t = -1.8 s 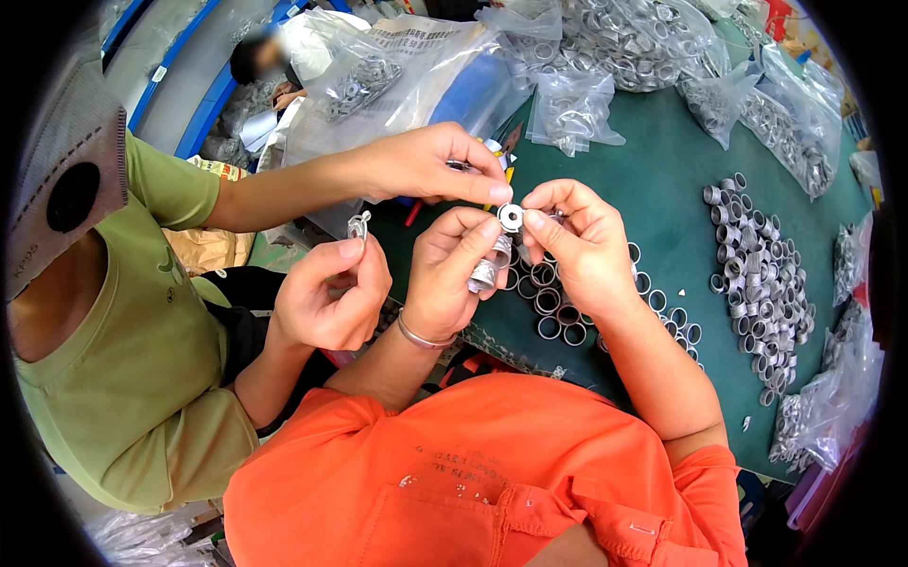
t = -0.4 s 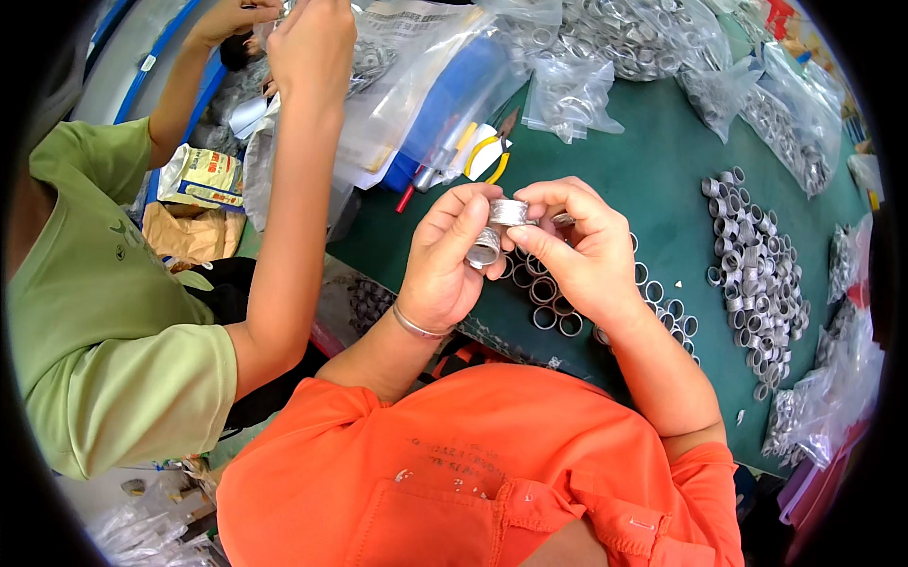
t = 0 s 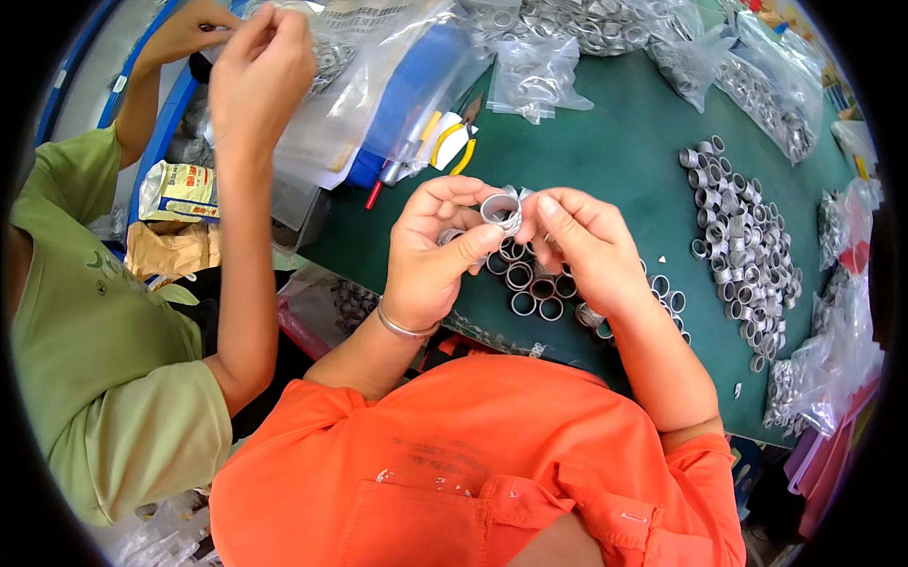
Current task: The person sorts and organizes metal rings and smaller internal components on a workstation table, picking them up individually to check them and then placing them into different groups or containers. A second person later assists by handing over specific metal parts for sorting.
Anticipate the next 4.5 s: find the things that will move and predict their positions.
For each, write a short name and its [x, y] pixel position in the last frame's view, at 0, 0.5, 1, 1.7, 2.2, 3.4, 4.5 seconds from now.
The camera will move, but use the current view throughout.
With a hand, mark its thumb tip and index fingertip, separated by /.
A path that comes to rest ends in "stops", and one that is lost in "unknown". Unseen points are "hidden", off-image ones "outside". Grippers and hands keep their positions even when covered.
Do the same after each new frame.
threaded silver metal ring: [501, 213] [534, 221] [470, 258] hidden hidden [483, 215] [495, 211]
threaded silver metal ring: [451, 241] [462, 244] hidden hidden hidden [468, 235] [479, 234]
small round metal disc with hole: hidden [322, 131] [322, 131] [427, 211] [437, 197] [689, 169] [706, 118]
left hand: [492, 226]/[481, 186] [508, 241]/[496, 199] [442, 229]/[456, 213] [408, 205]/[416, 206] [417, 198]/[424, 207] [469, 212]/[480, 190] [474, 210]/[494, 183]
right hand: [539, 203]/[519, 212] [552, 229]/[549, 226] [617, 292]/[624, 268] [440, 218]/[443, 210] [456, 192]/[456, 205] [702, 171]/[701, 173] [747, 97]/[695, 73]

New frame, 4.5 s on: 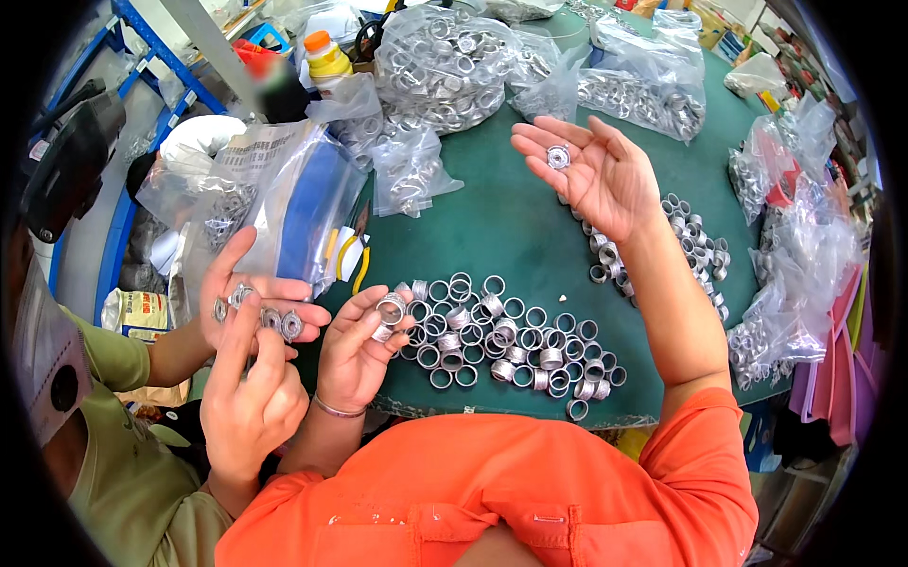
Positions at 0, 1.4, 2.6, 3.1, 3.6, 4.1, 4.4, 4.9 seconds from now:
threaded silver metal ring: [390, 309] [392, 329] [479, 331] [712, 424] hidden hidden hidden hidden
threaded silver metal ring: [382, 332] hidden [441, 339] [510, 358] [536, 349] [546, 344] [546, 341] [561, 356]
left hand: [372, 313]/[384, 286] [385, 320]/[399, 284] [468, 346]/[467, 318] [508, 350]/[521, 328] [530, 354]/[548, 324] [522, 340]/[526, 311] [539, 349]/[537, 321] [554, 361]/[556, 339]
right hand: [590, 119]/[536, 120] [409, 336]/[385, 311] [502, 330]/[489, 333] [705, 424]/[718, 420] [643, 364]/[653, 348] [538, 363]/[565, 318] [536, 363]/[564, 318] [550, 377]/[566, 347]

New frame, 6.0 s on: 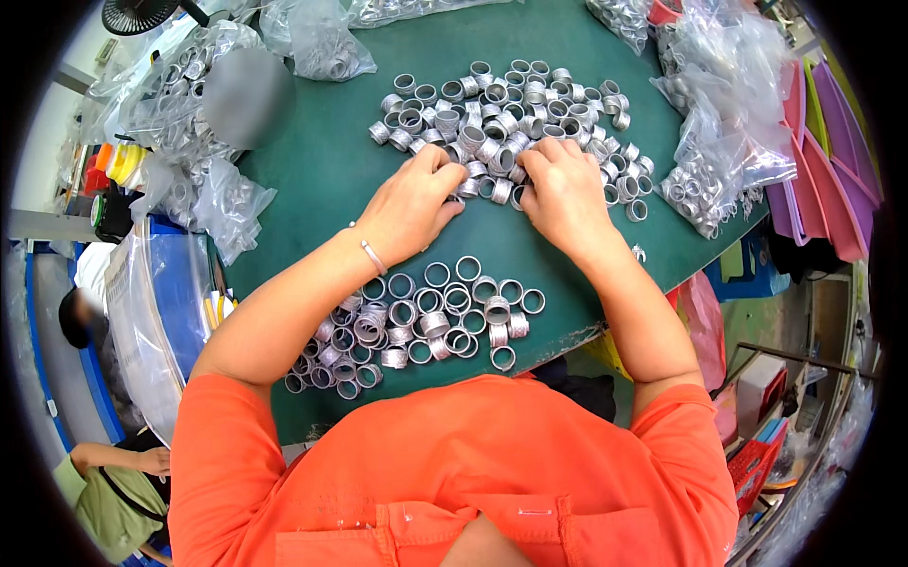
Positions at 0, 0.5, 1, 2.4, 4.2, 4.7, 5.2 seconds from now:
left hand: [457, 206]/[463, 177] [457, 220]/[470, 163] [465, 207]/[493, 139] [462, 202]/[483, 141] [434, 212]/[438, 178] [435, 210]/[437, 175] [460, 197]/[475, 131]
right hand: [536, 182]/[529, 171] [620, 184]/[614, 168] [705, 256]/[706, 242] [579, 171]/[575, 157] [679, 235]/[676, 222] [675, 243]/[675, 233] [543, 144]/[533, 134]

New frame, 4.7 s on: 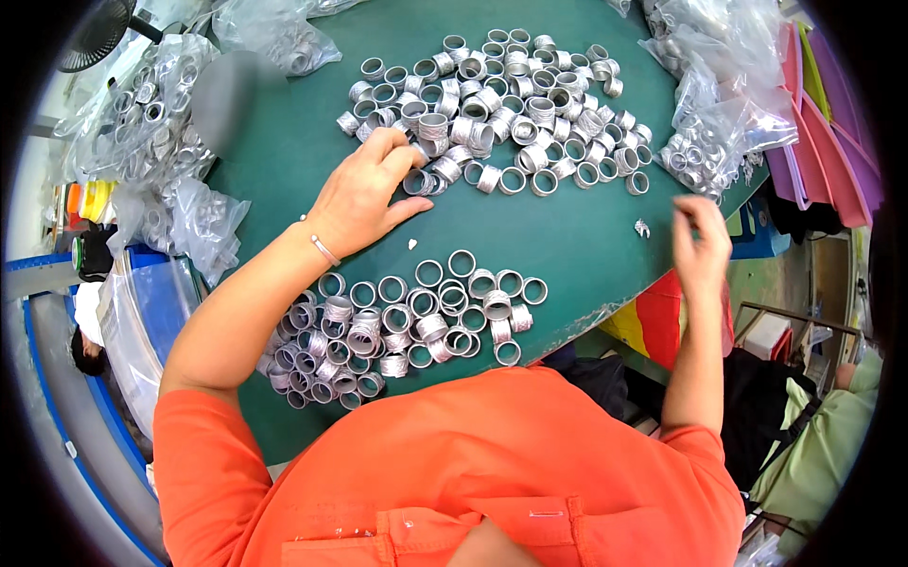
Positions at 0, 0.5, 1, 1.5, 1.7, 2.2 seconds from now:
left hand: [420, 202]/[418, 164] [446, 186]/[455, 113] [455, 188]/[479, 124] [454, 187]/[477, 124] stops
right hand: [680, 217]/[680, 206] [532, 120]/[519, 109] [550, 130]/[531, 115] [536, 139]/[522, 127] [535, 137]/[534, 124] [704, 267]/[712, 259]

